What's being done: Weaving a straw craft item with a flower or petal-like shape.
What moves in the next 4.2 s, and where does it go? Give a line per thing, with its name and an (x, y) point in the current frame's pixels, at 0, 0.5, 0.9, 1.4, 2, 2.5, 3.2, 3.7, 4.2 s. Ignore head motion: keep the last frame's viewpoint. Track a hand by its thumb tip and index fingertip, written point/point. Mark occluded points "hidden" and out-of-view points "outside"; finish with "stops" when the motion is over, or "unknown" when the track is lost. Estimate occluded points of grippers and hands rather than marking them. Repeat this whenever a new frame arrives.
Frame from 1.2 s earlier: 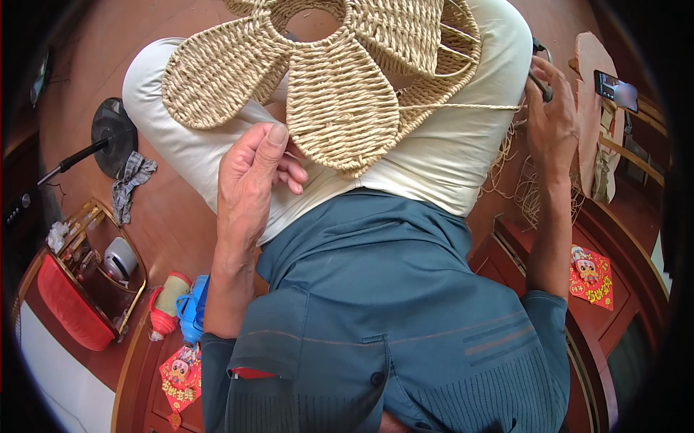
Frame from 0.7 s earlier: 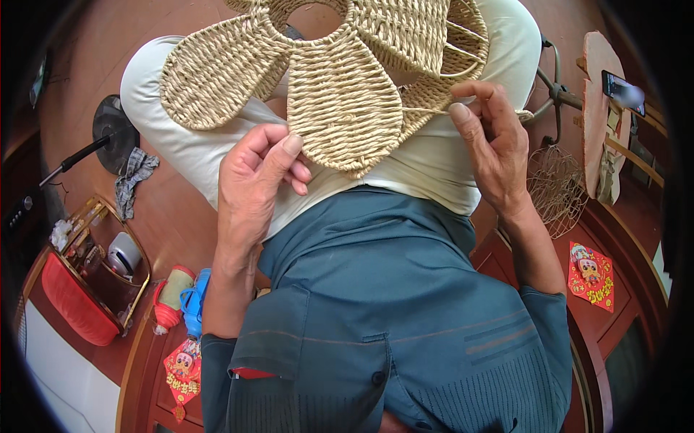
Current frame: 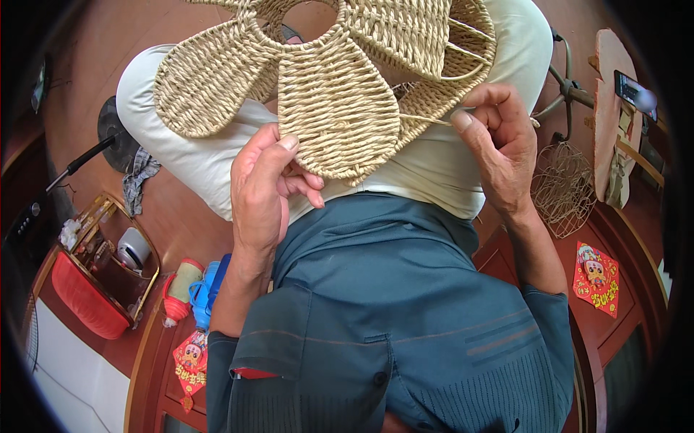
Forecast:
left hand: (287, 137)/(308, 127) (276, 146)/(306, 124) (277, 149)/(309, 131) (290, 151)/(312, 131) (306, 150)/(318, 129) (308, 127)/(324, 111) (342, 135)/(343, 115) (320, 136)/(324, 115) (312, 107)/(321, 92)
right hand: (457, 115)/(463, 99) (456, 120)/(465, 107) (453, 124)/(464, 111) (451, 123)/(466, 113) (455, 115)/(475, 104) (462, 107)/(481, 97) stops

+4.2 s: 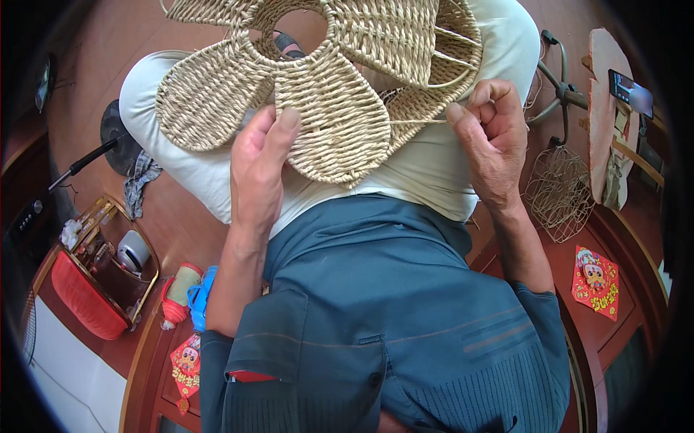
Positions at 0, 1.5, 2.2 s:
flower-shaped woven straw basket: (321, 76) (323, 76) (343, 44)
left hand: (303, 113)/(313, 98) (352, 153)/(352, 128) (164, 181)/(176, 165)

